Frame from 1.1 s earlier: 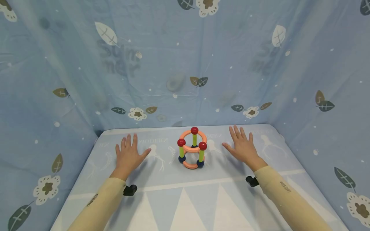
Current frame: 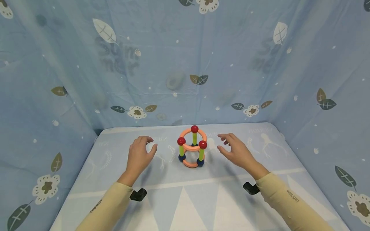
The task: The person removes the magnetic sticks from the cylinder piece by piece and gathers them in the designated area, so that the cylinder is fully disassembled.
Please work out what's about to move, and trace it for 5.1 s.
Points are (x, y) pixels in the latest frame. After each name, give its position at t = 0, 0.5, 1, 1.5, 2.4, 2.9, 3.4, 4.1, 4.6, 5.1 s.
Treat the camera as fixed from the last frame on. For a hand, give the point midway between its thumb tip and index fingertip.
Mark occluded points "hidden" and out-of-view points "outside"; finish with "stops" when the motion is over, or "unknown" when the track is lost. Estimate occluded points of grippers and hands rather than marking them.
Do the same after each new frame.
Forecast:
left hand: (152, 144) (163, 143) (174, 143) (186, 145) (196, 149) (196, 149) (196, 149) (194, 152) stops
right hand: (216, 142) (209, 144) (203, 145) (200, 144) stops

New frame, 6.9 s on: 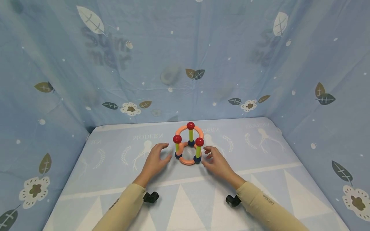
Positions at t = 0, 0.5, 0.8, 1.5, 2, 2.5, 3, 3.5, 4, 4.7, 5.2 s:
curved orange magnetic stick: (181, 149) (181, 149) (181, 148) (184, 151) (190, 153) (193, 154) stops
curved orange magnetic stick: (181, 130) (181, 130) (181, 129) (178, 132) (176, 138) (177, 141) (177, 141) (177, 141) (178, 138) stops
left hand: (169, 150) (173, 154) (175, 154) (177, 158) (181, 163) (183, 164) (183, 164) (184, 164) (177, 160) (173, 144) (187, 147)
right hand: (201, 156) (198, 159) (197, 159) (198, 157) (200, 152) (200, 150) (200, 150) (200, 150) (202, 151) (196, 149) (191, 150)

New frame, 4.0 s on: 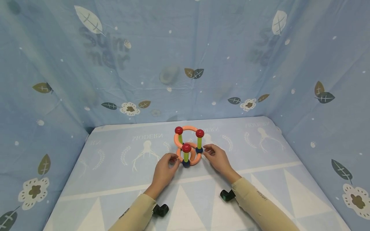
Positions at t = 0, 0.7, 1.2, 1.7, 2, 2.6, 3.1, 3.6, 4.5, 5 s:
curved orange magnetic stick: (193, 154) (193, 154) (193, 154) (193, 155) (193, 155) (195, 156) (206, 156) (222, 151) (228, 146) (228, 146)
left hand: (177, 160) (172, 144) (186, 147) stops
right hand: (202, 150) (196, 149) (191, 149) (188, 150) (189, 150) (190, 149) (203, 151) (218, 144) (223, 145) (224, 144)

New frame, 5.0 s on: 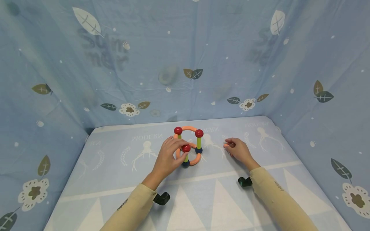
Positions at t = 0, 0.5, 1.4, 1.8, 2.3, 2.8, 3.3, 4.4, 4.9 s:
curved orange magnetic stick: (175, 137) (175, 137) (175, 137) (175, 137) (175, 137) (176, 140) (177, 142) stops
left hand: (187, 149) (185, 147) (167, 150) (172, 157) (177, 157) (177, 155) (178, 157) (176, 150) (177, 148)
right hand: (224, 144) (223, 143) (212, 150) (207, 154) (200, 156) (196, 155) (197, 154) (193, 162) (189, 165)

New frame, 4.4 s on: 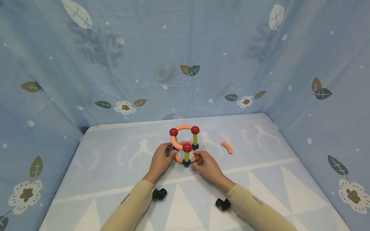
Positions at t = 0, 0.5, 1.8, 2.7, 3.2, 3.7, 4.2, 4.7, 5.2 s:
curved orange magnetic stick: (175, 143) (175, 143) (178, 147) (189, 149) stops
left hand: (173, 148) (174, 146) (173, 150) (174, 160) (175, 160) (167, 154) (165, 142) (184, 149) (188, 152)
right hand: (191, 161) (187, 164) (190, 162) (196, 156) (196, 155) (198, 154) (201, 144) (198, 140) (196, 140)

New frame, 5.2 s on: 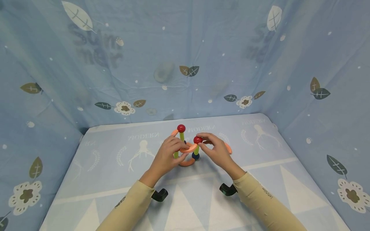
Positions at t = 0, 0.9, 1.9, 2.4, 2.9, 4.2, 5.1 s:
curved orange magnetic stick: (188, 150) (188, 150) (187, 151) (182, 152) stops
left hand: (187, 152) (186, 152) (186, 152) (185, 154) (185, 152) (175, 145) (174, 147)
right hand: (196, 140) (195, 140) (194, 139) (194, 139) (194, 139) (200, 145) (184, 155)

